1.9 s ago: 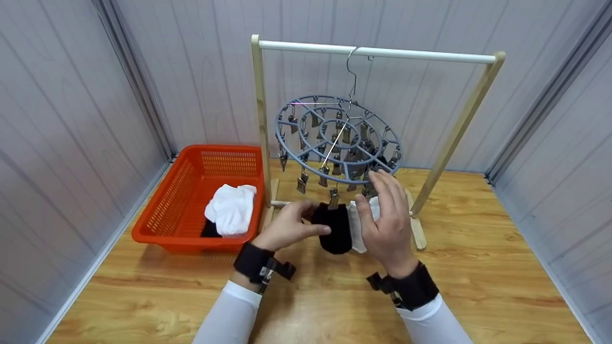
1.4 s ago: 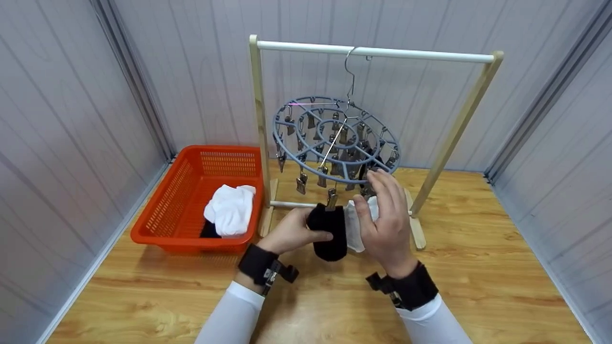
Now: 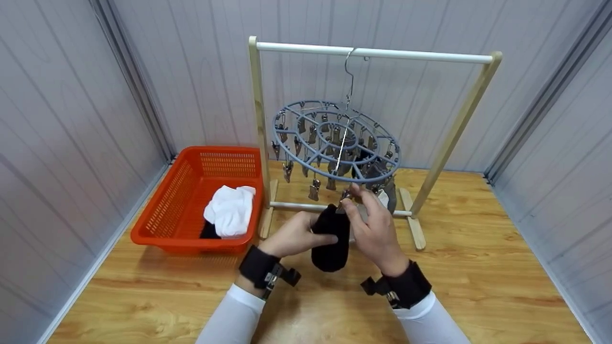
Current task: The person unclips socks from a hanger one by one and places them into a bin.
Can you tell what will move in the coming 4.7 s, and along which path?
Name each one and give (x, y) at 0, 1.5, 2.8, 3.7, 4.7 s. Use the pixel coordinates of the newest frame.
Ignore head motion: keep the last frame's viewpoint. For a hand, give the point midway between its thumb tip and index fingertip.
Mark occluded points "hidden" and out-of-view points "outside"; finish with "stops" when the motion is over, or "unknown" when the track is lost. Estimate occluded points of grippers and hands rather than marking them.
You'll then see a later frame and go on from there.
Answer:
black sock: (331, 239) (325, 236) (316, 234) (295, 230) (256, 208)
left hand: (334, 236) (329, 231) (320, 229) (300, 226) (259, 199)
right hand: (345, 190) (344, 198) (343, 199) (358, 190) (372, 178)

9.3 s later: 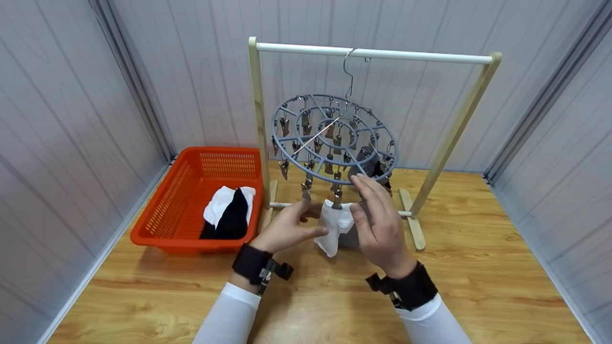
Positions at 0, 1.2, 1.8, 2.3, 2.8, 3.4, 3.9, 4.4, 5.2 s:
white sock: (333, 226) (323, 233) (327, 232) (329, 233) (328, 235) (327, 234) (330, 236) (321, 238) (313, 235)
left hand: (324, 215) (327, 229) (326, 233) (327, 234) (330, 233) (329, 232) (329, 232) (322, 233) (318, 228)

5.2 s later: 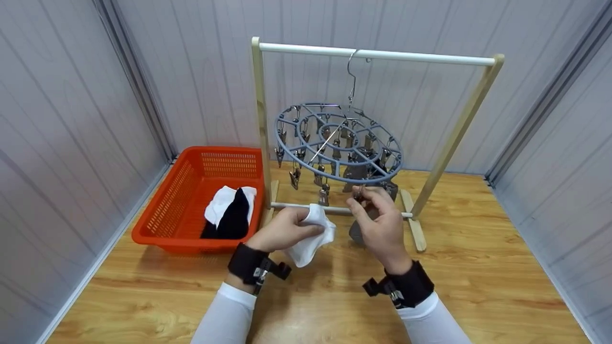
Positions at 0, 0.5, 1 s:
white sock: (312, 235) (304, 231) (284, 221)
left hand: (318, 228) (311, 223) (291, 210)
right hand: (347, 194) (351, 194) (365, 187)

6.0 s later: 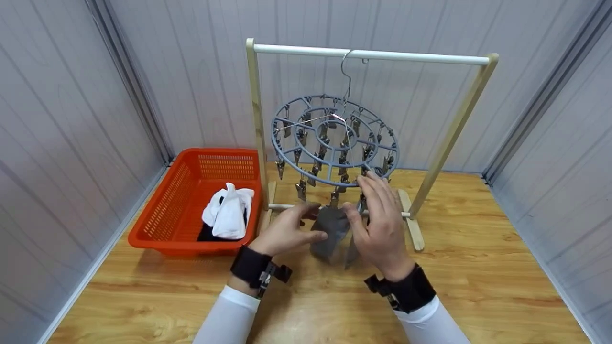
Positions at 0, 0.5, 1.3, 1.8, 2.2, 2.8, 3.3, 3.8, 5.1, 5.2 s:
gray sock: (330, 230) (327, 230) (317, 234) (317, 237) stops
left hand: (321, 217) (322, 220) (322, 231) (323, 233) stops
right hand: (350, 190) (347, 192) (345, 196) (338, 200) (336, 196) (336, 195) (338, 195) (335, 199) (340, 199) (340, 199)

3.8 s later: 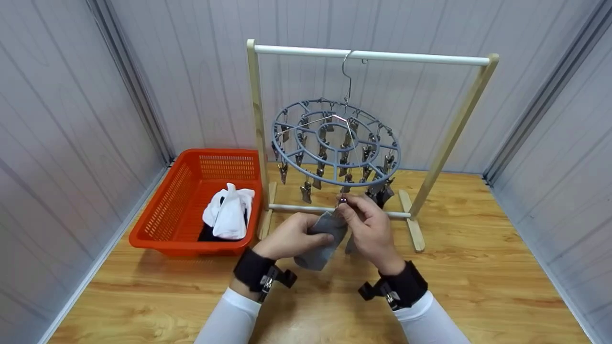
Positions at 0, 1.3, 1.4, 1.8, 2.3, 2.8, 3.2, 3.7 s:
gray sock: (322, 240) (320, 239) (319, 239) (315, 239) (311, 238) (304, 233) (291, 228) (276, 219)
left hand: (329, 236) (327, 236) (327, 236) (324, 234) (319, 231) (312, 227) (299, 221) (282, 210)
right hand: (335, 200) (340, 200) (341, 200) (342, 198) (342, 196) (357, 191) (366, 184) (358, 185)

